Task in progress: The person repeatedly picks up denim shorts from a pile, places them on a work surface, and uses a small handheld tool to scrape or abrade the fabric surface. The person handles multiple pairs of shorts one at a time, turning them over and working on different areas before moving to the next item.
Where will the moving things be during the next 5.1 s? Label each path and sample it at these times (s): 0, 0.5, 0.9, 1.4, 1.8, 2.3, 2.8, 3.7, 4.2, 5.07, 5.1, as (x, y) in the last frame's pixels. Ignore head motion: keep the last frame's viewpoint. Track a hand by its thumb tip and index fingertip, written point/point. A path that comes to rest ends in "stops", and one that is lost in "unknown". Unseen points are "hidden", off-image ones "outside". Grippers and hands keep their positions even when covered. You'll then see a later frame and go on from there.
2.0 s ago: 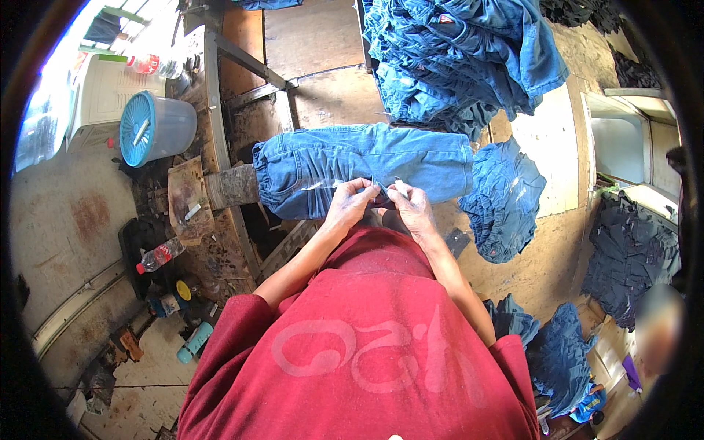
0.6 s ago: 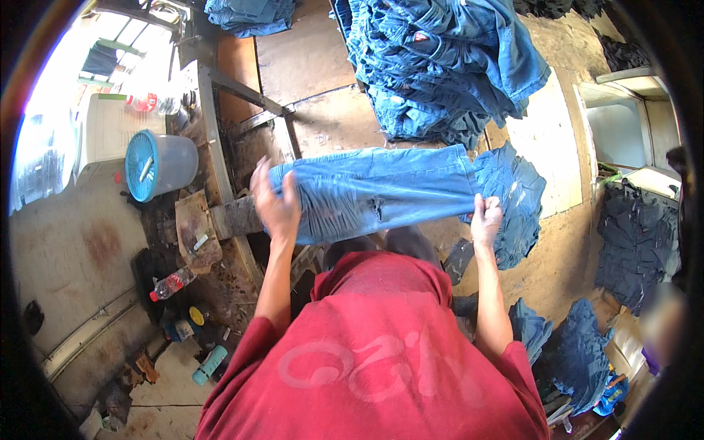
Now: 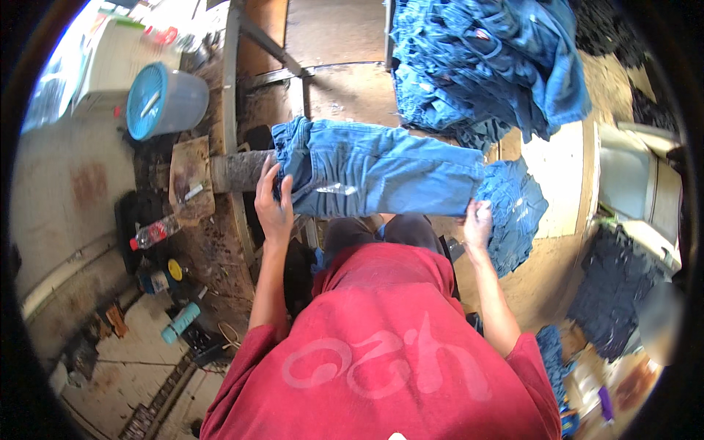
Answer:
blue denim shorts: (374, 172) (378, 171) (376, 169) (377, 159) (470, 167) (432, 145) (379, 162) (344, 164) (357, 172) (367, 167) (367, 166)
small metal blade tool: (483, 207) hidden hidden hidden hidden (416, 202) (358, 193) hidden hidden (469, 204) (462, 202)
left hand: (294, 179)/(282, 169) (309, 193)/(275, 186) (328, 214)/(304, 205) (326, 145)/(303, 132) (449, 163)/(462, 173) (348, 109)/(373, 107) (290, 169)/(316, 169) (270, 207)/(274, 197) (255, 147)/(250, 136) (439, 125)/(416, 131) (440, 123)/(417, 129)
right hand: (474, 197)/(471, 209) (477, 191)/(472, 202) (464, 192)/(464, 201) (480, 165)/(482, 167) (504, 211)/(505, 222) (419, 210)/(426, 210) (332, 214)/(347, 209) (451, 172)/(456, 186) (458, 196)/(467, 209) (464, 202)/(471, 204) (459, 198)/(467, 200)

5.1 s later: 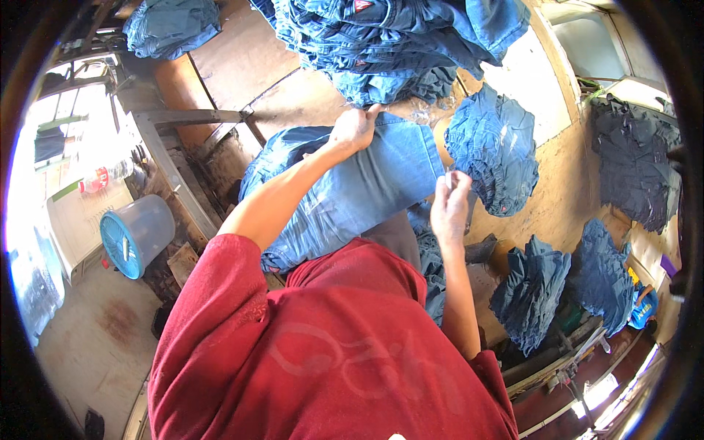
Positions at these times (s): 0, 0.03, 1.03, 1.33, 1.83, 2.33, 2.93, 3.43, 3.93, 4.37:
small metal blade tool: (450, 177) (442, 178) (380, 172) (370, 162) (388, 197) (374, 173) (376, 174) (381, 182) (387, 190) (390, 191)
left hand: (381, 111)/(364, 126) (381, 108)/(364, 124) (388, 105)/(371, 120) stops
right hand: (443, 178)/(451, 175) (437, 177)/(446, 173) (379, 181)/(381, 167) (372, 175)/(371, 160) (388, 204)/(387, 194) (380, 187)/(377, 176) (380, 186)/(378, 174) (385, 192)/(383, 183) (390, 199)/(388, 193) (392, 200)/(390, 195)

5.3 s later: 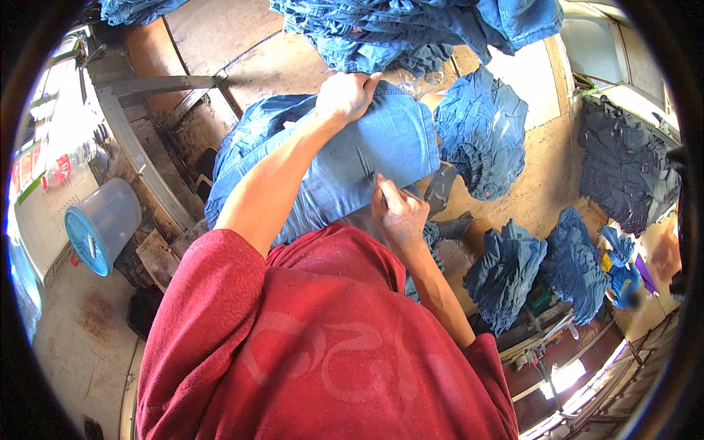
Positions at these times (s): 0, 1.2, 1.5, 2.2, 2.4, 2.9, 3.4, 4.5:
blue denim shorts: (323, 167) (326, 178) (313, 171) (317, 180) stops
small metal blade tool: (378, 179) (409, 162) (382, 161) (411, 167) (410, 171) (413, 171) (399, 183) (403, 195)
left hand: (379, 77)/(361, 91) (364, 109)/(354, 96) (347, 188)/(349, 167) (383, 191)/(373, 165) (376, 196)/(369, 159) (383, 196)/(367, 156) (367, 181)/(369, 190) (364, 184)/(363, 186)
right hand: (381, 186)/(380, 181) (390, 168)/(408, 156) (385, 154)/(395, 158) (397, 163)/(402, 159) (393, 164)/(399, 160) (398, 164)/(403, 165) (382, 174)/(394, 186) (385, 190)/(382, 189)

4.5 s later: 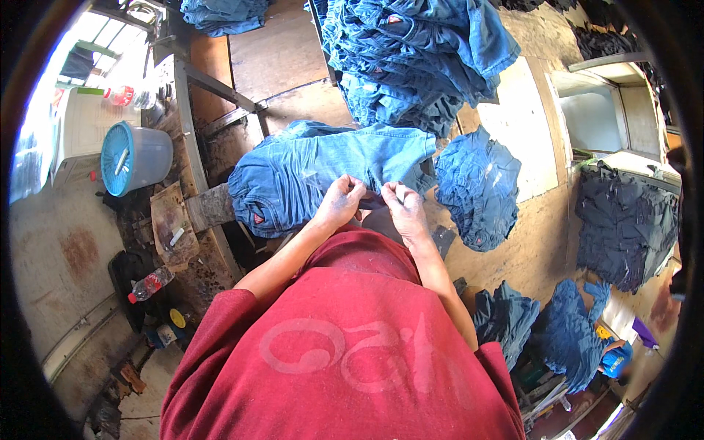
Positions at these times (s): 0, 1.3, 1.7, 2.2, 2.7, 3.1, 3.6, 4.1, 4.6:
left hand: (366, 182)/(364, 187) (363, 182)/(367, 192) (358, 180)/(360, 186) (371, 192)/(370, 195) (369, 191)/(367, 195) (368, 188)/(369, 192) (367, 188)/(369, 194) (367, 194)/(367, 200) (373, 196)/(371, 199)
right hand: (382, 189)/(380, 191) (384, 193)/(381, 196) (386, 195)/(382, 199) (377, 196)/(379, 194) (377, 195)/(376, 198) (378, 197)/(377, 200) (385, 192)/(390, 203) (390, 191)/(396, 208) (391, 191)/(397, 207)

